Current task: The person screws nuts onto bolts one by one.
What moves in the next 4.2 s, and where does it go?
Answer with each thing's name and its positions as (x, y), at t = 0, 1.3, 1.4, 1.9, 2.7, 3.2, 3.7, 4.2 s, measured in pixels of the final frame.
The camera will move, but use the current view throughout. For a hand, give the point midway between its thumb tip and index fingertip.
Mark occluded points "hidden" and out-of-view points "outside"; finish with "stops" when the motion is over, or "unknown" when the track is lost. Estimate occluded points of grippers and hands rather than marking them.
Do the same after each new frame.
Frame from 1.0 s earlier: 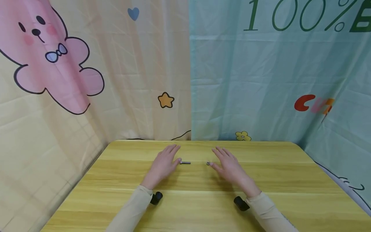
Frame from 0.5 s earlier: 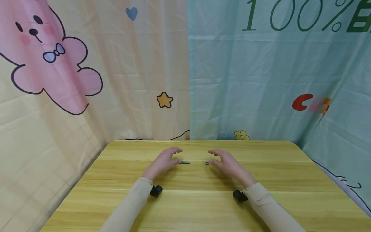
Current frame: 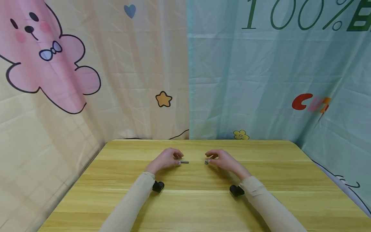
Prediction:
silver metal bolt: (184, 162) (184, 161) (184, 161) (182, 160) (185, 156) (185, 152) (185, 149) (187, 147)
small silver hex nut: (206, 162) (206, 162) (206, 161) (206, 161) (206, 161) (206, 158) (208, 154) (208, 149)
left hand: (181, 161) (180, 163) (180, 162) (179, 161) (180, 158) (181, 153) (180, 151) (182, 148)
right hand: (206, 158) (203, 163) (203, 163) (203, 164) (204, 163) (204, 160) (206, 156) (206, 150)

